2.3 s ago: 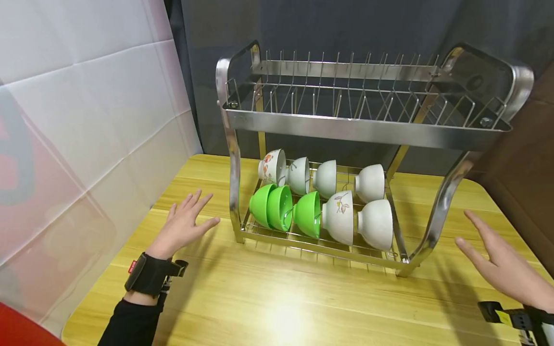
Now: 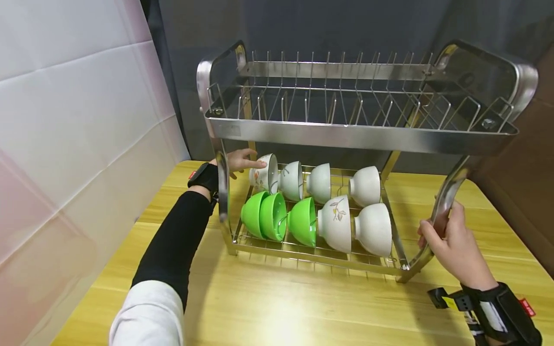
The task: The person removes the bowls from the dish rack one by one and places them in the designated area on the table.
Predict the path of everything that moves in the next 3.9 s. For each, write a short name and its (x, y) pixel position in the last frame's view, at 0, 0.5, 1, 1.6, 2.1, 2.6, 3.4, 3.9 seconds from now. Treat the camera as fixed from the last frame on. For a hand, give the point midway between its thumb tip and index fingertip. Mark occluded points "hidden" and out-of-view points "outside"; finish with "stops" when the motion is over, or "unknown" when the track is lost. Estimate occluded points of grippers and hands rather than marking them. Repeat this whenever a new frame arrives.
white bowl with orange flowers: (264, 173) (266, 174) (266, 173) (267, 172) (264, 166) (239, 158) (197, 187) (198, 196)
left hand: (266, 158) (269, 162) (271, 164) (273, 164) (270, 157) (229, 146) (185, 182) (185, 193)

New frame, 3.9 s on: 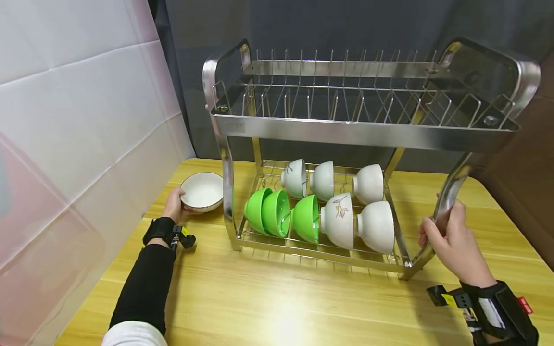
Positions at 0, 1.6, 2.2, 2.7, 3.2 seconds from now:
white bowl with orange flowers: (203, 192) (206, 195) (213, 201) stops
left hand: (191, 189) (196, 186) (192, 158) (226, 164) (302, 159)

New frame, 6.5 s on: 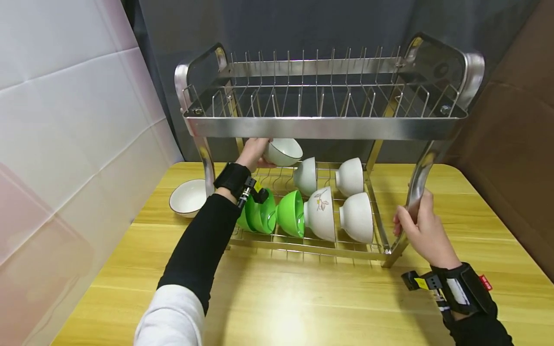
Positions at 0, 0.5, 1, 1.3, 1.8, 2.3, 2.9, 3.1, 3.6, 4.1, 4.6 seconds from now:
white bowl with dark leaf pattern: (283, 152) (282, 157) (261, 188) (235, 200) (161, 213) (171, 188) (182, 189) (184, 190) (186, 191) stops
left hand: (278, 136) (272, 147) (250, 178) (221, 190) (150, 204) (162, 183) (170, 181) (171, 185) (172, 187) stops

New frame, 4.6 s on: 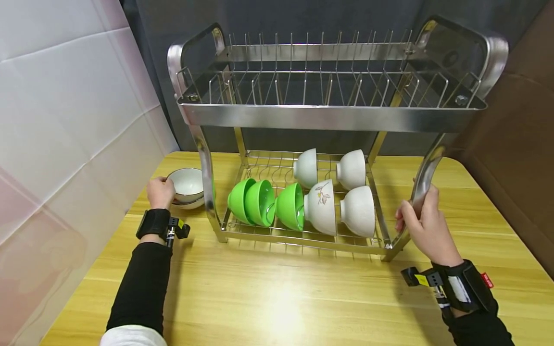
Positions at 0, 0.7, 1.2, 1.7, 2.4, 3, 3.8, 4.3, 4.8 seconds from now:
left hand: (172, 180) (174, 184) (173, 185) (174, 187) (169, 162) (276, 157) (311, 142) (320, 148) (321, 153)

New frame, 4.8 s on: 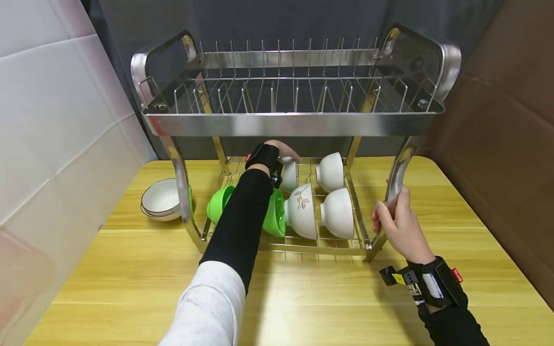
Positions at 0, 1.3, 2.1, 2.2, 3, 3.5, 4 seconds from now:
plain white bowl with dark rim: (289, 174) (287, 148) (273, 157) (268, 162) (181, 185) (131, 198) (153, 183)
left hand: (299, 157) (285, 131) (257, 149) (253, 155) unknown

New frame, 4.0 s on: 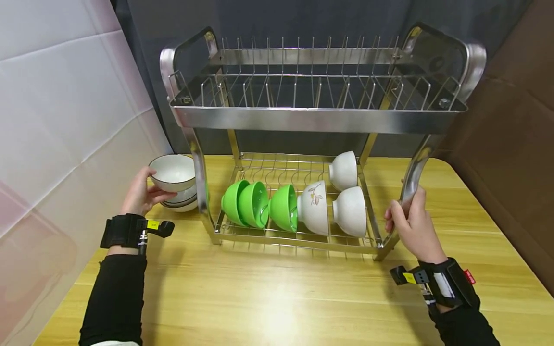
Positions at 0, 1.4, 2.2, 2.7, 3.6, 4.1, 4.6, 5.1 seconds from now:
plain white bowl with dark rim: (173, 173) (176, 182) stops
left hand: (162, 168) (161, 181) (163, 187) (166, 189) (168, 156) (231, 181) (242, 183) (240, 186)

